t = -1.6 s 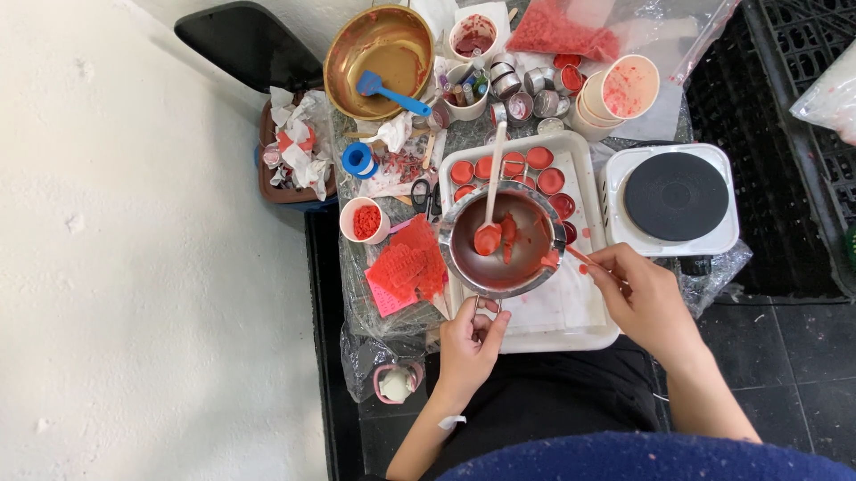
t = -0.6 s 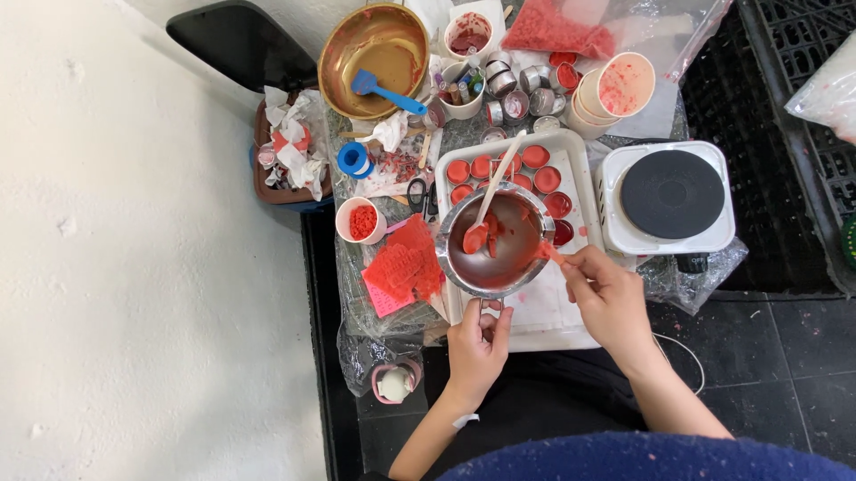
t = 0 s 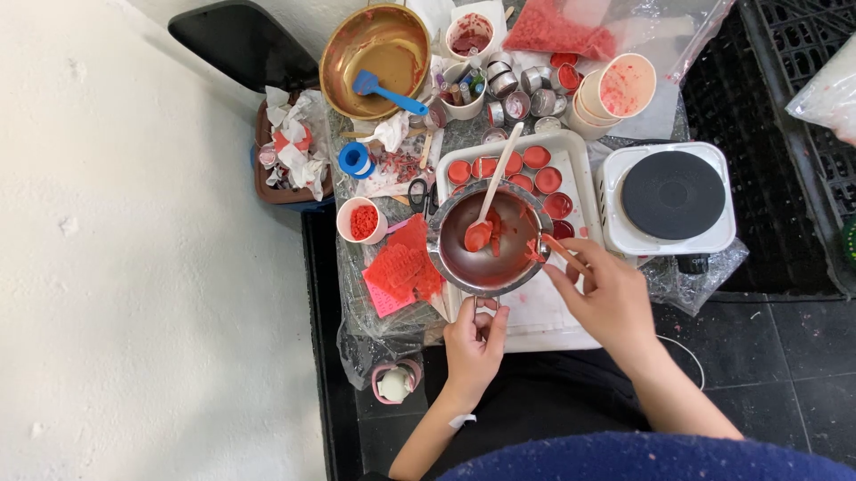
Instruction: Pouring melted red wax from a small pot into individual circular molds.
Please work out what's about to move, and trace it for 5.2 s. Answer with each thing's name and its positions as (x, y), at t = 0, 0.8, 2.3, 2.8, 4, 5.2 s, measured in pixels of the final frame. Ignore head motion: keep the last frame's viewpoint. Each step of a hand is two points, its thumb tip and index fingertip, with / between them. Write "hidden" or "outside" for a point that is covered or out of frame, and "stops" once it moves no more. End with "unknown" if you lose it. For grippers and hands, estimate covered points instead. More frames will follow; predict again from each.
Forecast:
small steel melting pot: (488, 238) (492, 237) (515, 254) (519, 255) (528, 258) (529, 258)
white long-handled spoon: (495, 186) (498, 187) (542, 208) (548, 212) (564, 216) (561, 215)
wax-coated wooden stick: (566, 255) (541, 256) (531, 279) (522, 271) (522, 274) (552, 245)
left hand: (505, 309)/(496, 310) (506, 309)/(497, 309) (500, 325)/(488, 321) (505, 326)/(493, 320) stops
right hand: (547, 271)/(562, 245) (523, 268)/(529, 252) (546, 284)/(529, 273) (537, 279)/(521, 267) (537, 282)/(536, 269) (565, 252)/(552, 238)

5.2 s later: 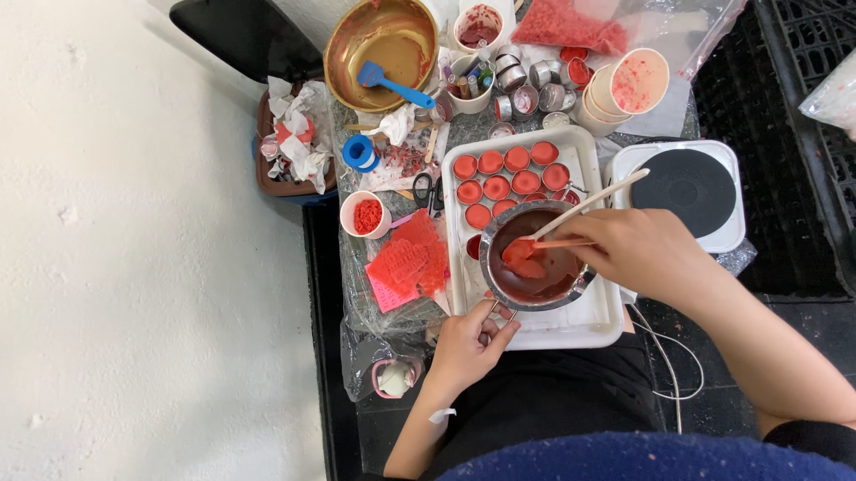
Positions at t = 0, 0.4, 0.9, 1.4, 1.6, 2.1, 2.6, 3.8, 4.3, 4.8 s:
small steel melting pot: (538, 255) (541, 258) (546, 260) (538, 253) (544, 255) (543, 252) (539, 253) (535, 250) (543, 256) (523, 240)
white long-handled spoon: (571, 212) (580, 217) (587, 213) (574, 212) (581, 212) (584, 213) (582, 217) (532, 201) (545, 205) (508, 199)
wax-coated wooden stick: (562, 243) (560, 263) (540, 258) (578, 252) (576, 249) (570, 244) (553, 259) (550, 265) (551, 269) (547, 236)
right hand: (575, 251)/(562, 236) (593, 253)/(594, 255) (571, 258)/(558, 244) (614, 257)/(594, 247) (609, 263)/(605, 258) (579, 249)/(589, 238) (592, 242)/(597, 243) (577, 254)/(579, 249) (584, 258)/(579, 248) (555, 248)/(560, 233)

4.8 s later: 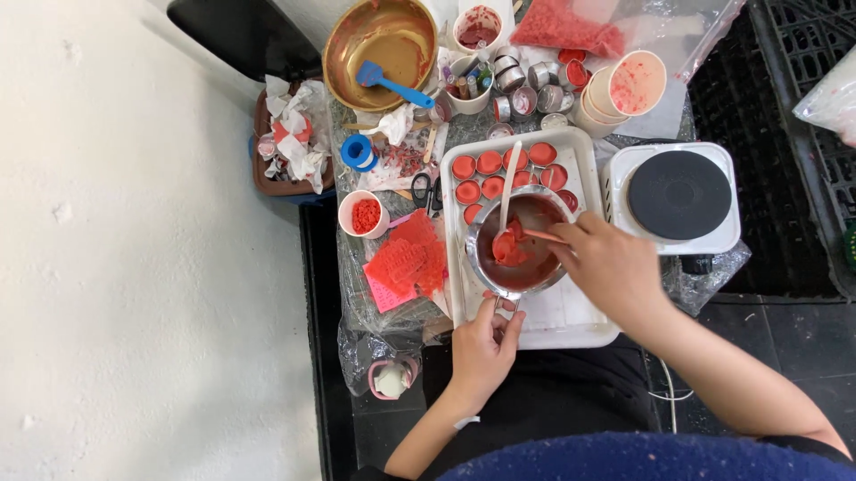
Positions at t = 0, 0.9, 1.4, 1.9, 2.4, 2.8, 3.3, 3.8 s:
small steel melting pot: (522, 240) (504, 228) (513, 234) (515, 236) (517, 235) (505, 228) (494, 231) (501, 234)
white long-handled spoon: (507, 199) (475, 201) (488, 202) (490, 201) (491, 202) (477, 202) (458, 203) (463, 203)
wax-coated wooden stick: (546, 237) (552, 224) (524, 214) (520, 220) (557, 218) (566, 225) (562, 241) (571, 251)
left hand: (522, 315)/(511, 310) (510, 302)/(500, 297) (514, 305)/(503, 300) (515, 306)/(504, 301) (515, 308)/(504, 302) (507, 304)/(498, 299) (498, 306)/(490, 305) (503, 307)/(493, 305)
right hand: (553, 248)/(559, 233) (545, 230)/(537, 216) (551, 218)/(536, 202) (528, 214)/(530, 205) (566, 222)/(565, 210) (579, 238)/(580, 224) (578, 255)/(574, 240) (578, 260)/(579, 247)

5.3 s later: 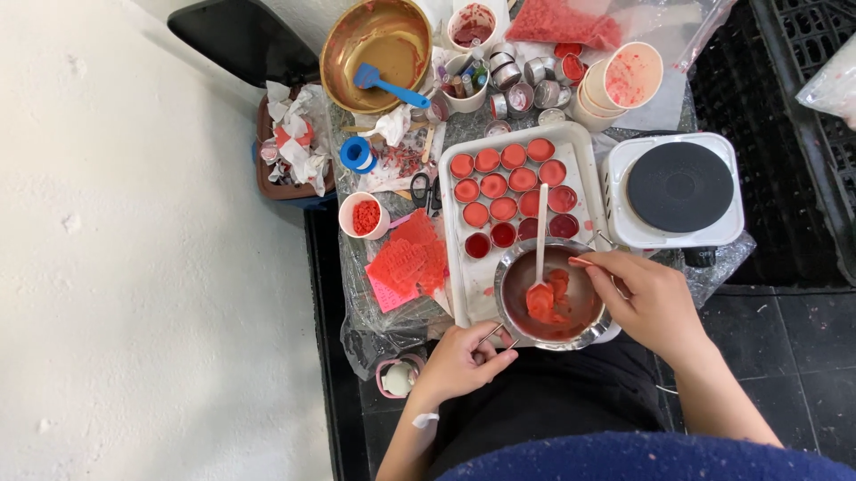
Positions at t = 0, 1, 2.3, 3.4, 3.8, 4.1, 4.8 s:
wax-coated wooden stick: (586, 265) (577, 284) (559, 281) (562, 277) (554, 279) (553, 279) (563, 271)
red wax sheets: (408, 255) (408, 255) (408, 255) (408, 255) (427, 266) stops
left hand: (513, 356)/(505, 346) (522, 304)/(507, 280) (549, 288)/(548, 276) (448, 261)/(442, 262) (437, 254)/(418, 231) (413, 234)/(409, 224) (414, 217)/(407, 214)
right hand: (591, 273)/(580, 258) (566, 286)/(573, 281) (560, 289)/(563, 280) (570, 293)/(567, 273) (558, 294)/(555, 272) (558, 294)/(554, 271) (569, 288)/(561, 267)

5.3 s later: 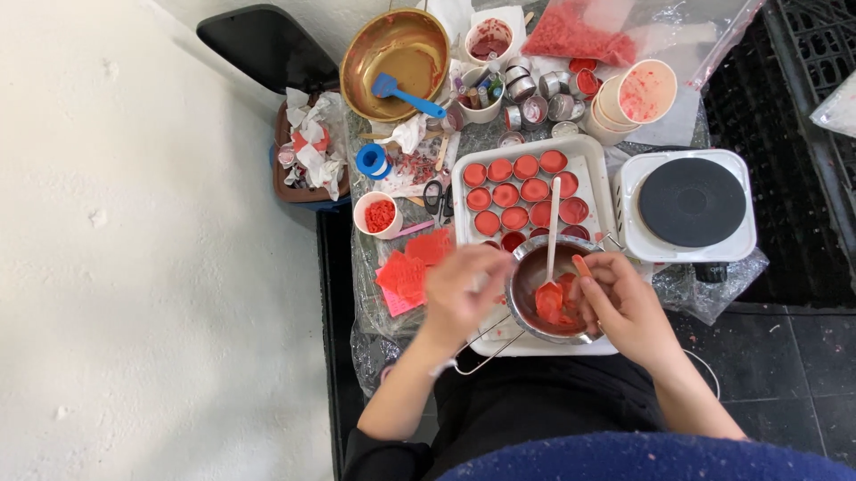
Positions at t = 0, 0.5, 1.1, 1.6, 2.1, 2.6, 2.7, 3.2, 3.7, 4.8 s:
wax-coated wooden stick: (583, 270) (572, 284) (570, 289) (574, 292) (575, 291) (588, 291) (587, 290) (595, 288) (588, 285) (567, 281)
slim silver scissors: (490, 282) (555, 282) (557, 281) (555, 284) (545, 290) (550, 275) (552, 275) (551, 284) (539, 280) (554, 284)
left hand: (506, 268)/(506, 257) (562, 300)/(563, 284) (558, 295)/(564, 276) (557, 286)/(562, 278) (560, 290)/(560, 283) (549, 297)/(550, 264) (544, 296)/(555, 263) (552, 296)/(560, 261) (535, 290)/(533, 281) (554, 298)/(553, 292)
right hand: (584, 282)/(578, 270) (575, 295)/(572, 294) (577, 302)/(579, 301) (579, 305)/(579, 300) (575, 301)/(578, 281) (578, 296)/(580, 279) (577, 295)/(578, 278) (571, 291)/(573, 277) (579, 288)/(577, 273) (572, 290)/(568, 284)

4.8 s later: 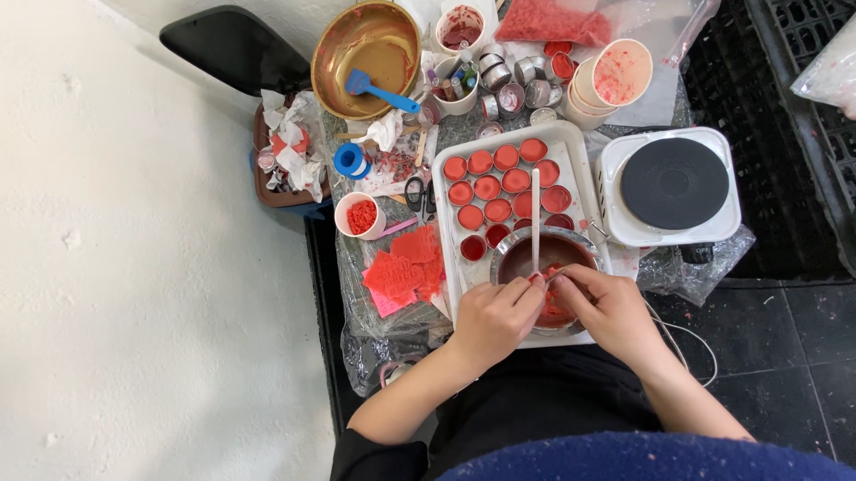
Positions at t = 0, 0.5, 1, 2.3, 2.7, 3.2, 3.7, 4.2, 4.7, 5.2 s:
small steel melting pot: (546, 278) (546, 278) (546, 278) (546, 278) (542, 281) (534, 289) (418, 217) (354, 149) (332, 59) (354, 47)
white long-handled spoon: (536, 238) (536, 238) (536, 238) (536, 238) (531, 241) (526, 244) (391, 183) (318, 120) (296, 38) (326, 20)
wax-coated wooden stick: (554, 274) (559, 274) (571, 274) (561, 281) (561, 284) (564, 267) (453, 200) (394, 125) (400, 58) (408, 43)
slim silver scissors: (542, 277) (532, 277) (535, 275) (387, 236) stops
left hand: (540, 293)/(539, 288) (531, 291)/(521, 292) (514, 301)/(527, 276) (446, 278)/(431, 254) (506, 352)/(493, 322) (489, 351)/(483, 340) (409, 297)/(406, 264) (364, 229)/(354, 225) (351, 128)/(342, 121) (358, 109)/(349, 104)
right hand: (559, 283)/(555, 277) (563, 283)/(560, 272) (549, 294)/(549, 270) (555, 290)/(560, 280) (552, 298)/(566, 287) (575, 290)/(552, 261) (475, 217)/(453, 197) (409, 130)/(405, 120) (419, 69)/(407, 54) (421, 48)/(423, 36)

